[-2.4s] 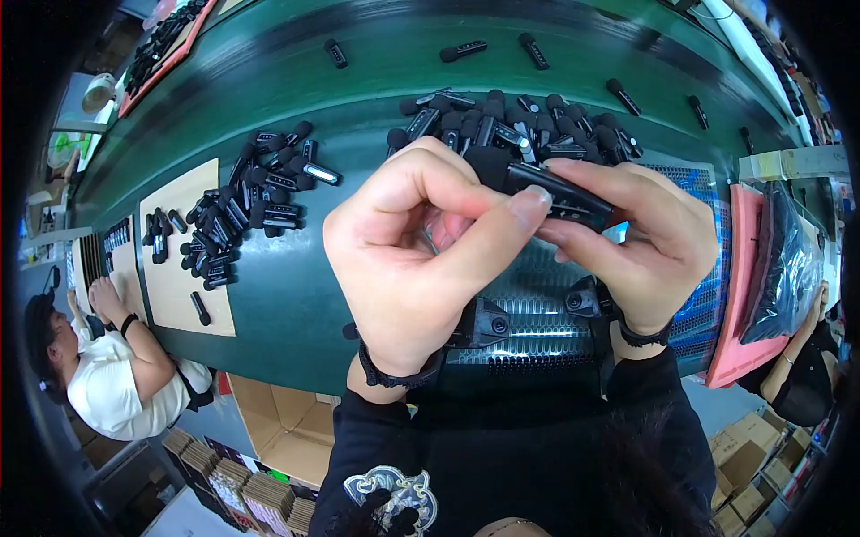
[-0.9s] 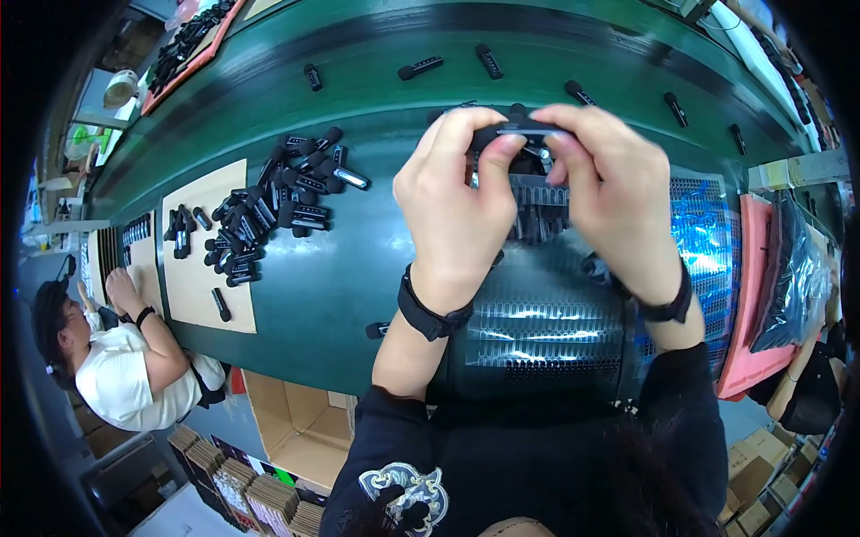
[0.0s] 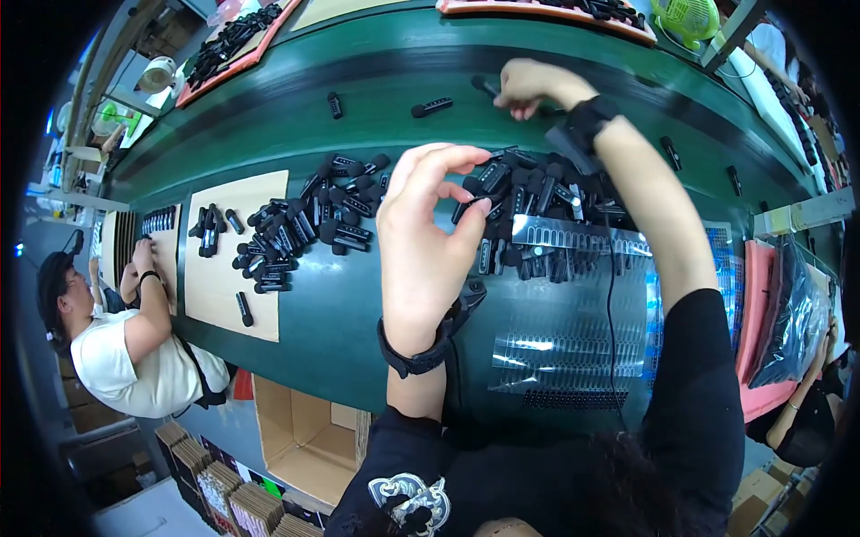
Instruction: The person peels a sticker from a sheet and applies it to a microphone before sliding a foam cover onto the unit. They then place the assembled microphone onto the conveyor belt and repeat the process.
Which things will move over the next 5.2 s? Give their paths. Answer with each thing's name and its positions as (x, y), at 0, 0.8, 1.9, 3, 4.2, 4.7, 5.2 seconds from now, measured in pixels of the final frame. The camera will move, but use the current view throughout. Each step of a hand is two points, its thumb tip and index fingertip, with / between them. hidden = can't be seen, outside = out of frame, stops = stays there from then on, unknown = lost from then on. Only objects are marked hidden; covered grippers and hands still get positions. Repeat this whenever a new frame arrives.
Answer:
black microphone: (488, 89) (595, 240) (595, 231) hidden (425, 136) stops
black microphone: (657, 175) (657, 175) (657, 175) (465, 124) hidden hidden hidden
black microphone: (671, 152) (671, 152) (671, 152) (671, 152) (536, 114) (596, 233) hidden
black button sticker: (500, 152) (595, 251) (601, 239) hidden hidden hidden hidden
left hand: (479, 204)/(479, 156) (562, 259)/(526, 196) (577, 235)/(574, 212) (391, 169)/(388, 156) (452, 437)/(486, 368) outside (507, 396)/(511, 392)
right hand: (493, 106)/(511, 107) (600, 260)/(602, 223) (609, 250)/(613, 211) (453, 140)/(471, 120) (531, 128)/(551, 119) (586, 203)/(596, 173) (558, 334)/(573, 327)

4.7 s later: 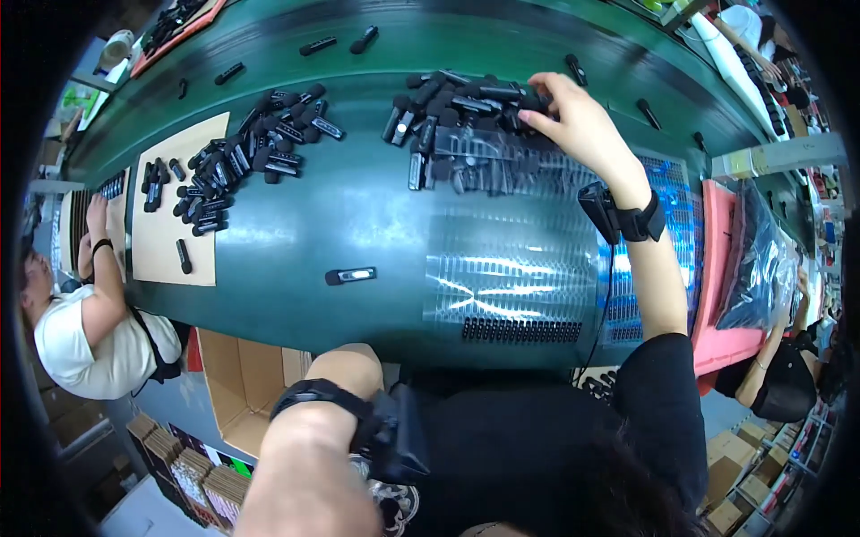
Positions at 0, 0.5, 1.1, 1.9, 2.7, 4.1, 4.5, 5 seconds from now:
black microphone: (575, 68) (575, 68) (575, 68) (513, 48) (594, 85) (586, 117) (593, 125) (604, 138)
black button sticker: hidden hidden hidden hidden (581, 155) (590, 168) (606, 166) (614, 180)
left hand: outside (444, 318)/(448, 312) (477, 316)/(480, 308) (516, 281)/(518, 276) (536, 156)/(526, 146) (538, 145)/(524, 142) (560, 160)/(554, 152) (571, 190)/(574, 157)
right hand: (520, 112)/(531, 86) (497, 249)/(514, 243) (472, 251)/(481, 245) (479, 42)/(508, 40) (607, 101)/(591, 78) (568, 180)/(581, 134) (584, 182)/(585, 135) (597, 183)/(603, 137)

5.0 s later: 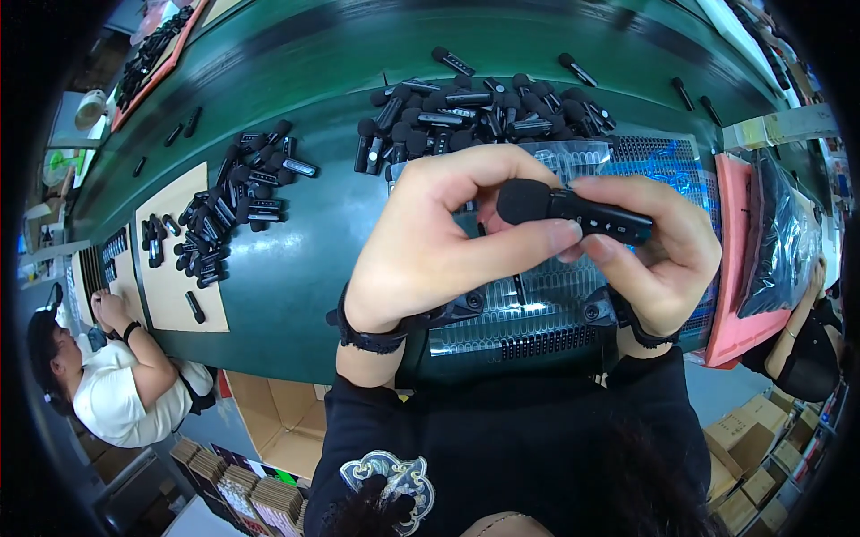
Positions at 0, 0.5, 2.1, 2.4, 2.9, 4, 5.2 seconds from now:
black microphone: (575, 212) (590, 195) (497, 116) hidden hidden hidden hidden
black microphone: (453, 62) (453, 62) (453, 62) (453, 62) (301, 83) (273, 167) (443, 180)
black button sticker: hidden hidden (429, 139) (302, 154) hidden (430, 191) (479, 192)
left hand: (551, 245)/(556, 195) (505, 213)/(494, 161) (385, 155)/(369, 139) (281, 170)/(264, 169) (218, 205)/(190, 191) (380, 204)/(329, 117) (420, 195)/(364, 139)
right hand: (584, 230)/(587, 174) (597, 233)/(602, 166) (513, 125)/(489, 101) (459, 113)/(446, 87) (314, 96)/(339, 85) (457, 181)/(439, 128) (502, 209)/(485, 148)

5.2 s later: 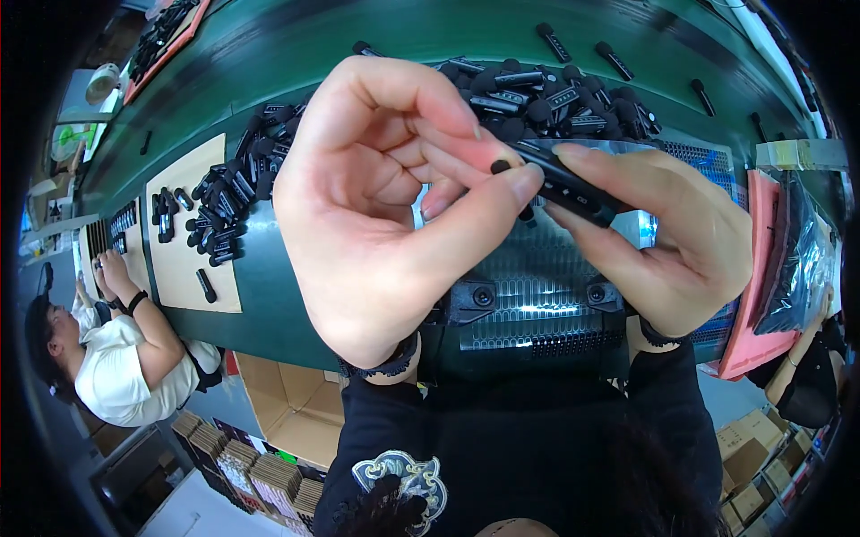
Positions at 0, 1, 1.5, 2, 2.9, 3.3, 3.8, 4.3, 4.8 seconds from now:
black microphone: (558, 184) (613, 173) (507, 148) (258, 49) (230, 49) (194, 65) stops
black microphone: (552, 42) (552, 42) (552, 42) (552, 42) (552, 42) outside outside (367, 140) hidden
black microphone: (613, 59) (613, 59) (613, 59) (613, 59) (613, 59) (613, 59) (403, 11) (385, 155) hidden
black microphone: (703, 97) (703, 97) (703, 97) (703, 97) (703, 97) (703, 97) (703, 97) (703, 97) (535, 36)
black button sticker: (571, 196) (630, 179) hidden hidden hidden hidden hidden hidden hidden
left hand: (504, 191)/(453, 117) (525, 166)/(516, 116) (539, 159)/(523, 134) (173, 186)/(169, 169) (121, 316)/(136, 292) (132, 310)/(144, 288) (131, 306)/(150, 279) (155, 301)/(169, 269) (210, 256)/(179, 224)
right hand: (578, 214)/(580, 148) (627, 211)/(645, 153) (582, 158)/(573, 110) (372, 18)/(373, 19) (370, 35)/(399, 13) (438, 29)/(450, 21) (458, 37)/(443, 11) (446, 131)/(436, 96) (521, 53)/(548, 48)

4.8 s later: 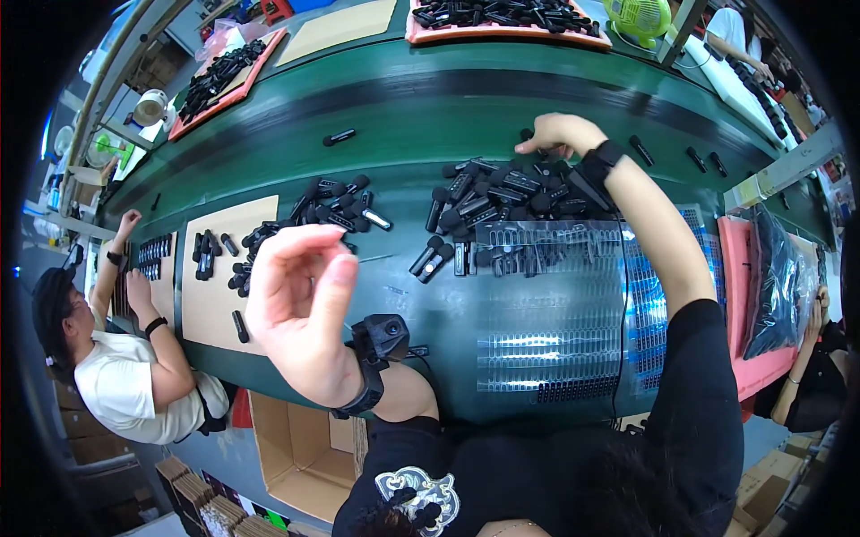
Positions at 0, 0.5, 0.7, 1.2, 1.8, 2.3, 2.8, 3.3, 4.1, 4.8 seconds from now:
black microphone: (533, 141) (529, 137) (526, 175) (567, 220) (566, 229) (582, 219) (561, 208) (416, 152) stops
black microphone: (641, 149) (641, 149) (641, 149) (641, 149) (641, 149) (641, 149) (641, 149) (641, 149) (535, 206) (545, 213)
black button sticker: hidden hidden hidden (591, 279) (604, 283) (623, 255) (569, 186) (524, 141) stops
black button sticker: hidden hidden hidden hidden hidden hidden hidden (472, 152) (542, 213) (559, 221)
left hand: (346, 254)/(328, 229) (469, 236)/(420, 161) (491, 245)/(435, 148) (552, 254)/(509, 150) (559, 261)/(523, 162) (571, 239)/(568, 212) (555, 222)/(542, 202) (476, 194)/(461, 162) (512, 227)/(479, 197) (528, 228)/(498, 202)
right hand: (524, 153)/(544, 147) (535, 133)/(542, 130) (547, 187)/(543, 165) (580, 276)/(599, 235) (580, 277)/(598, 236) (611, 252)/(623, 214) (587, 221)/(586, 195) (515, 122)/(523, 106) (545, 224)/(543, 188) (563, 241)/(563, 199)

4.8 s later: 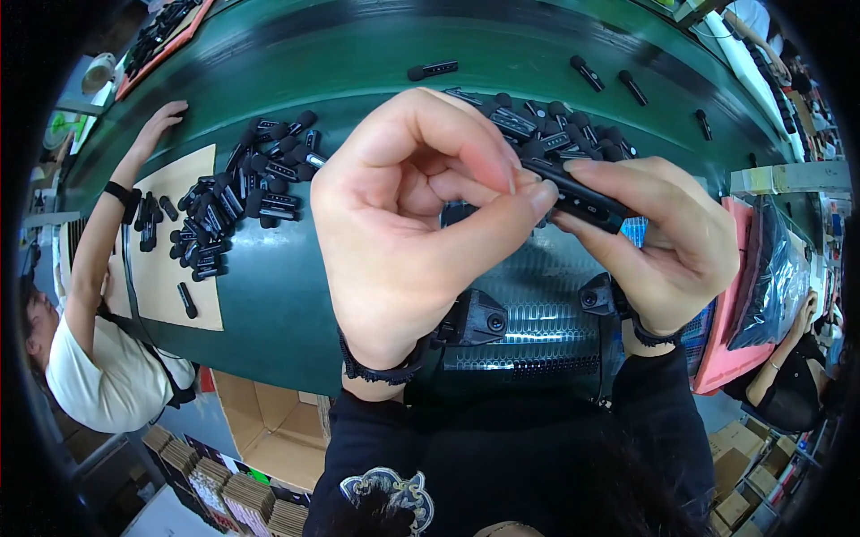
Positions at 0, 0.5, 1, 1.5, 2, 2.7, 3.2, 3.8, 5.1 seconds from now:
black microphone: (564, 195) (526, 146) (479, 55) stops
black microphone: (586, 72) (586, 72) (547, 201) (521, 267) (506, 303) (515, 307) (676, 314) (657, 283) (634, 294)
black button sticker: hidden hidden hidden hidden hidden hidden (631, 297) (633, 277) (633, 279)
black button sticker: hidden hidden hidden hidden hidden hidden (577, 83) (567, 79) (546, 86)
left hand: (530, 210)/(489, 170) (524, 156)/(516, 122) (440, 98)/(414, 69) (509, 434)/(525, 395) (521, 369)/(531, 356) (561, 421)/(567, 413) (592, 284)/(535, 105) (586, 257)/(533, 104) (572, 251)/(521, 108)
right hand: (574, 226)/(589, 171) (568, 159)/(559, 126) (507, 51)/(512, 37) (580, 37)/(570, 35) (504, 292)/(491, 279) (517, 291)/(500, 271) (619, 286)/(639, 236) (620, 276)/(635, 228) (619, 283)/(633, 243)

